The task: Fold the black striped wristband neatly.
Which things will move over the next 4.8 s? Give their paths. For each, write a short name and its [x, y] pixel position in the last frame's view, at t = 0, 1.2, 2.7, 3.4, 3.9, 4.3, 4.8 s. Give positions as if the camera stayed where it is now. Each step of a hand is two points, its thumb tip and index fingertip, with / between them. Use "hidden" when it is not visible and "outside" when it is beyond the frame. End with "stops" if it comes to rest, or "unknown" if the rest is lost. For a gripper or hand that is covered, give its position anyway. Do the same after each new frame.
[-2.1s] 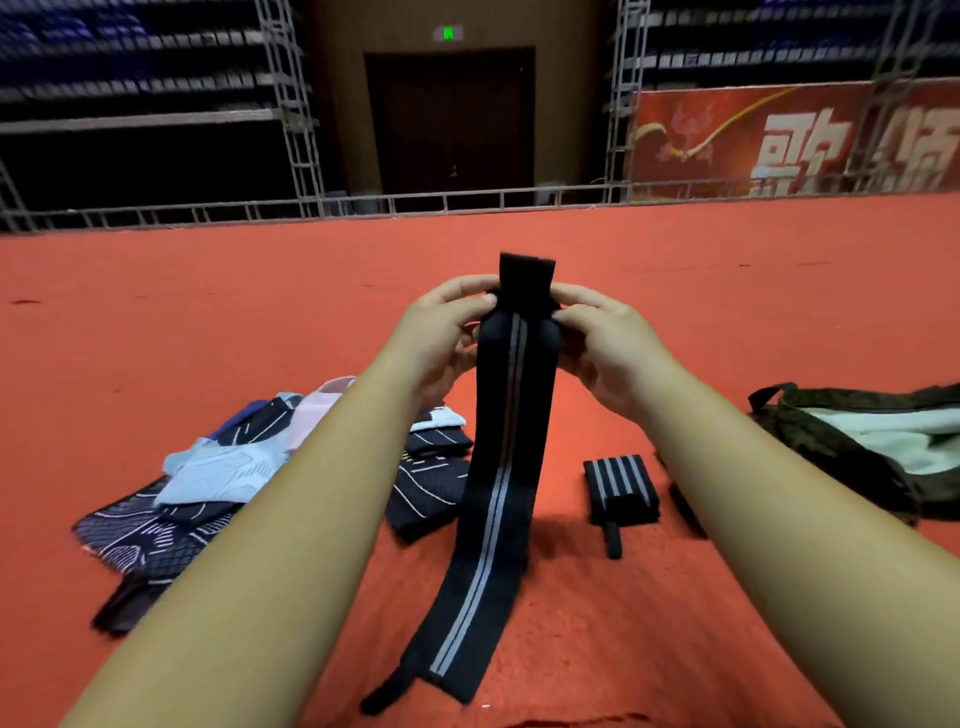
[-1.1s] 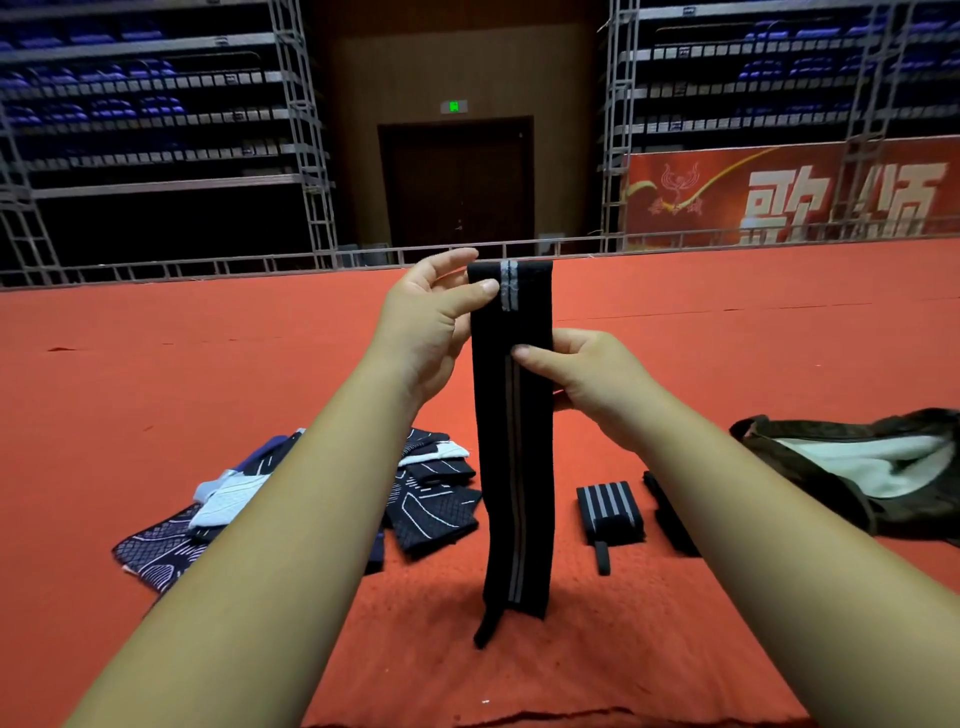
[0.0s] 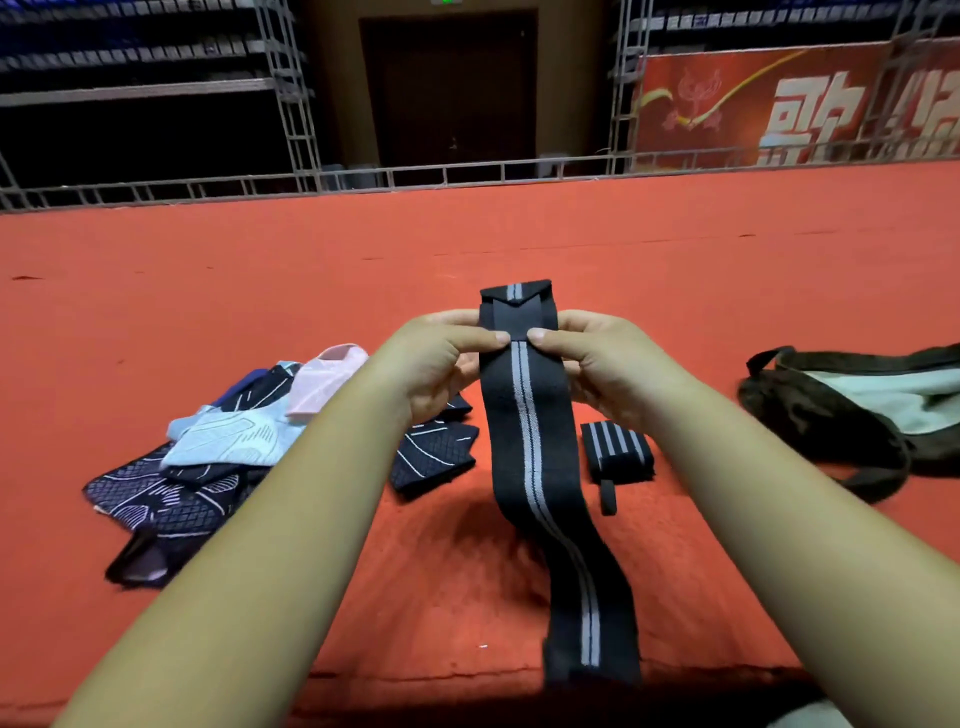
black wrist wrap with double grey center stripe: [534, 458] [554, 500] [546, 452] [540, 428] [547, 435] [524, 412] [526, 409]
left hand: [504, 347]/[511, 325] [523, 421]/[527, 419] [521, 408]/[527, 398] [515, 400]/[519, 392] [524, 417]/[533, 421] [511, 411]/[516, 398] [518, 412]/[521, 426]
right hand: [535, 339]/[523, 336] [560, 395]/[546, 379] [554, 411]/[546, 369] [547, 409]/[540, 390] [554, 418]/[539, 395] [540, 404]/[532, 405] [544, 418]/[538, 403]

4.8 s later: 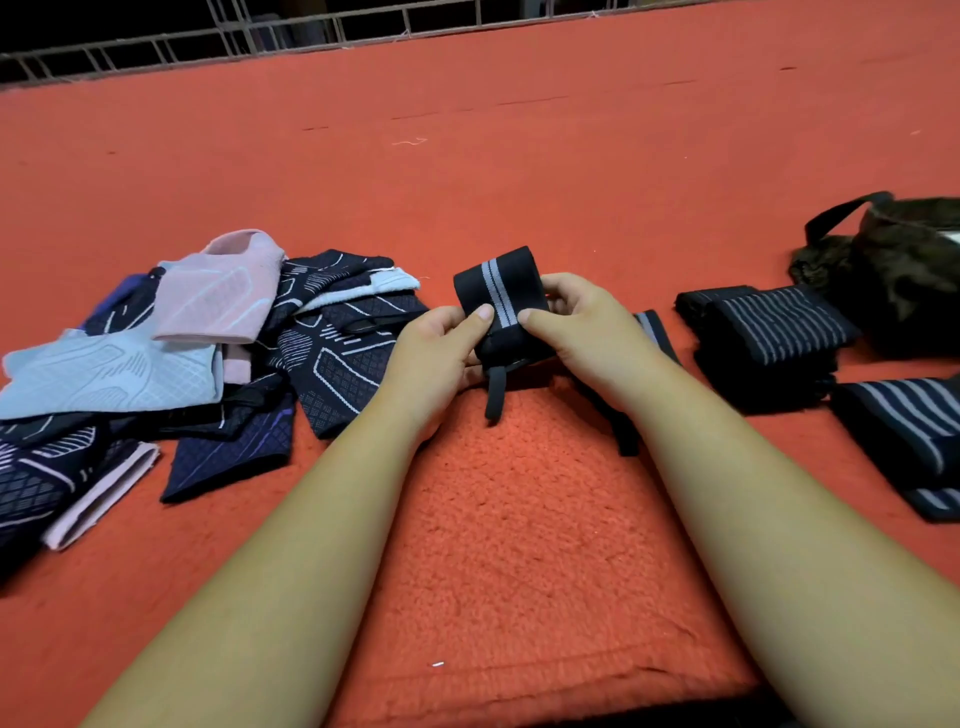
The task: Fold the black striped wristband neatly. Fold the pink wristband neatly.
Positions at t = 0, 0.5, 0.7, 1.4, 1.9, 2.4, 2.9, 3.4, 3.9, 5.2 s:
black wrist wrap with double grey center stripe: [504, 306] [594, 235] [684, 196] [740, 226] [717, 265] [742, 261] stops
black wrist wrap with four grey stripes: [645, 342] [645, 342] [642, 364] [657, 242] [665, 260] [651, 264] stops
pink knit wristband: [219, 288] [219, 288] [219, 288] [219, 288] [219, 288] [219, 288] [219, 288] [242, 270] [408, 391] [495, 394]
left hand: [488, 312]/[494, 330] [537, 284]/[540, 305] [615, 344]/[562, 310] [627, 264]/[626, 260] [637, 257]/[611, 267] [502, 293]/[513, 303] [267, 345]/[276, 320] [205, 312]/[207, 315] [361, 400]/[365, 411] [438, 277]/[475, 308]
right hand: [524, 318]/[516, 296] [650, 235]/[628, 217] [754, 196]/[724, 185] [789, 221]/[771, 234] [779, 247]/[773, 251] [656, 214]/[643, 233] [447, 345]/[429, 353] [364, 342]/[346, 355] [412, 340]/[410, 352] [539, 291]/[547, 309]

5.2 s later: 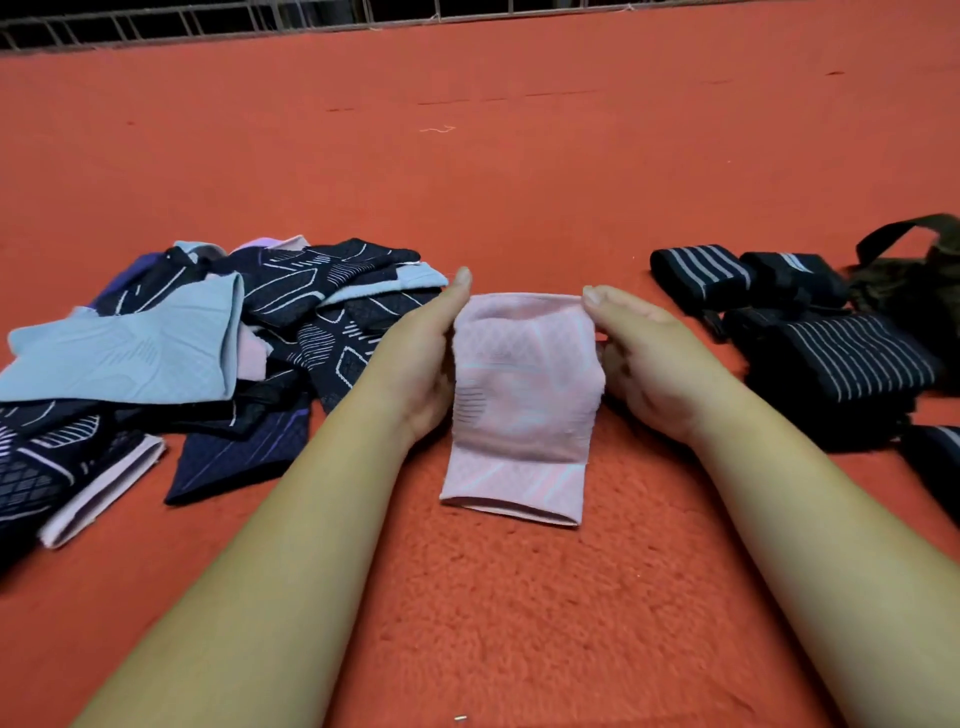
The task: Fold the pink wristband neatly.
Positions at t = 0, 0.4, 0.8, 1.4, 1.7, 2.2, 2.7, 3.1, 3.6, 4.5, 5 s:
pink knit wristband: [522, 405] [525, 397] [524, 390] [522, 385] [525, 380] [528, 385] [528, 394] [528, 378] [529, 405] [540, 355] [534, 329]
left hand: [474, 278]/[510, 313] [498, 307]/[491, 282] [486, 286]/[483, 273] [480, 310]/[487, 290] [486, 300]/[495, 286] [484, 318]/[490, 302] [481, 306]/[493, 296] [477, 335]/[493, 307] [464, 334]/[491, 317] [517, 331]/[525, 319] [493, 334]/[500, 301]
right hand: [584, 300]/[594, 322] [581, 307]/[593, 288] [572, 307]/[564, 329] [568, 318]/[567, 336] [562, 319]/[573, 327] [580, 329]/[557, 307] [570, 318]/[559, 317] [577, 348]/[564, 319] [604, 363]/[556, 350] [563, 327]/[554, 308] [576, 344]/[553, 300]

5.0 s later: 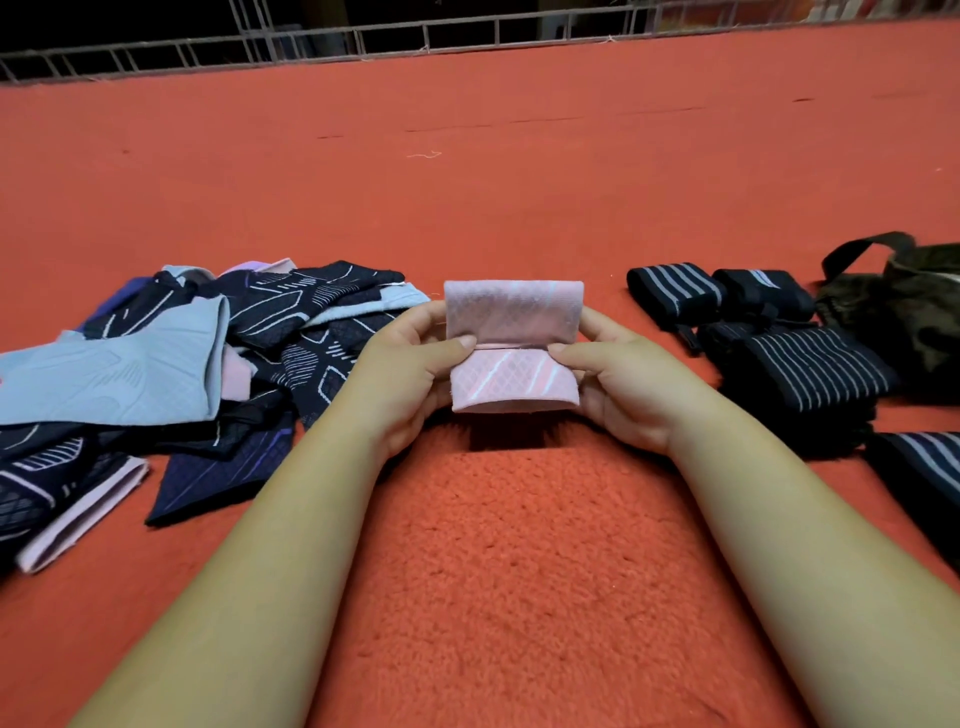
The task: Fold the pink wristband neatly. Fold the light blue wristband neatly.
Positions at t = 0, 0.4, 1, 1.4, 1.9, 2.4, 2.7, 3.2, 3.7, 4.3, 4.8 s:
pink knit wristband: [513, 345] [508, 348] [519, 339] [550, 278] [539, 282] [543, 271] [544, 279] stops
light blue knit wristband: [120, 374] [120, 374] [120, 374] [120, 374] [120, 374] [120, 374] [120, 374] [120, 374] [162, 347] [435, 330] [490, 344]
left hand: [473, 352]/[479, 319] [457, 348]/[476, 317] [497, 354]/[459, 333] [512, 306]/[514, 285] [512, 304]/[508, 287] [511, 313]/[515, 272] [489, 307]/[488, 274] [231, 355]/[224, 323] [161, 355]/[181, 360] [224, 164]/[328, 250] [433, 293]/[448, 296]
right hand: [553, 360]/[531, 318] [567, 353]/[531, 318] [566, 344]/[565, 326] [593, 295]/[580, 271] [573, 295]/[565, 283] [567, 313]/[565, 279] [569, 310]/[576, 273] [414, 360]/[383, 359] [312, 385]/[292, 337] [394, 213]/[402, 214] [529, 303]/[512, 306]

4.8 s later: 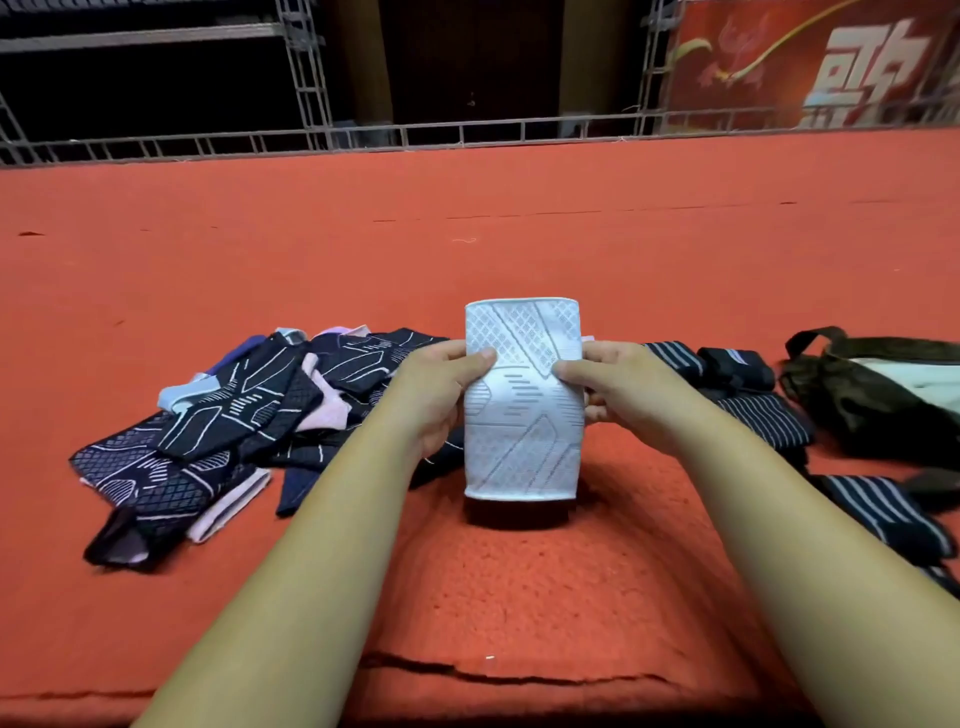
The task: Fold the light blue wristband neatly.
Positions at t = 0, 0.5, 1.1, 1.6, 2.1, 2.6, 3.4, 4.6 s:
light blue knit wristband: [523, 398] [537, 428] [539, 447] [543, 444] [540, 416] [542, 393] [539, 406] [564, 343]
left hand: [492, 361]/[501, 362] [504, 413]/[514, 398] [497, 411]/[509, 396] [518, 416]/[507, 387] [518, 410]/[515, 386] [507, 405]/[514, 372] [521, 406]/[510, 393] [533, 355]/[537, 338]
right hand: [557, 370]/[545, 371] [569, 402]/[558, 400] [573, 407]/[554, 397] [565, 415]/[559, 394] [563, 403]/[560, 383] [578, 398]/[561, 372] [572, 407]/[568, 392] [593, 351]/[586, 339]

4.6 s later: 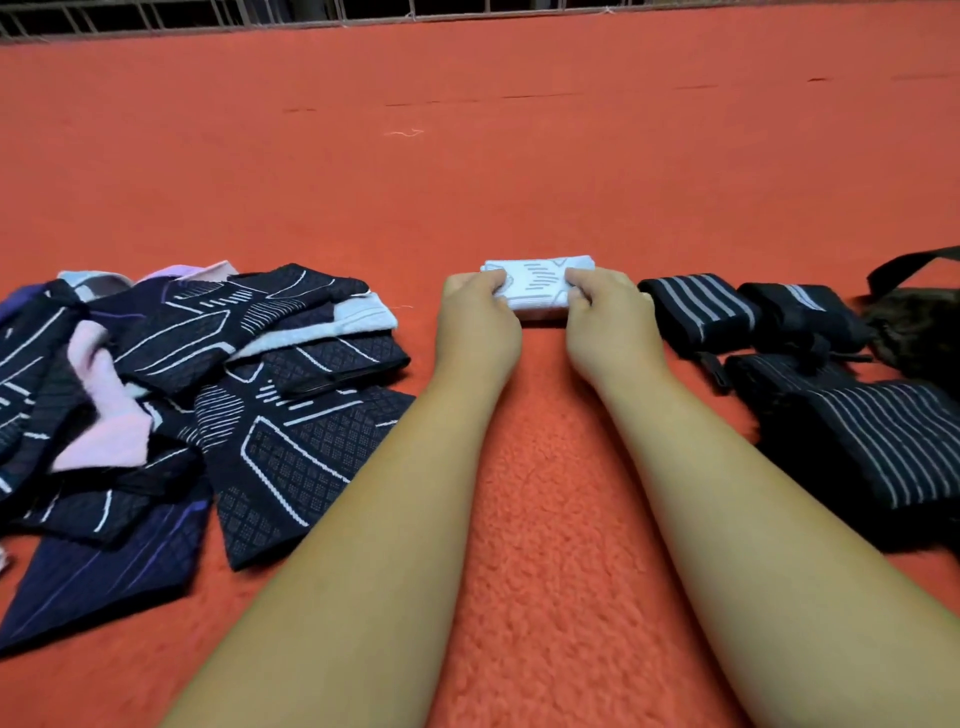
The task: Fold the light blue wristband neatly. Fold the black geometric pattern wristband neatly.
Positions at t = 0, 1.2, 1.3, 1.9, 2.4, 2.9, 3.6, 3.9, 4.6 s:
black geometric pattern wristband: [218, 323] [218, 323] [218, 323] [236, 309] [369, 367] [459, 382] [498, 404] [510, 409] [520, 426]
left hand: [489, 302]/[496, 275] [284, 422]/[320, 383] [244, 429]/[289, 396] [200, 415]/[223, 354] [294, 365]/[306, 223] [373, 325]/[394, 315] [441, 364]/[461, 341] [442, 371]/[470, 339] [491, 378]/[488, 335]
right hand: [581, 294]/[569, 274] [488, 404]/[464, 400] [453, 415]/[425, 412] [438, 433]/[416, 425] [387, 399]/[376, 369] [532, 296]/[519, 317] [571, 379]/[559, 337] [575, 382]/[552, 350] [556, 387]/[563, 351]

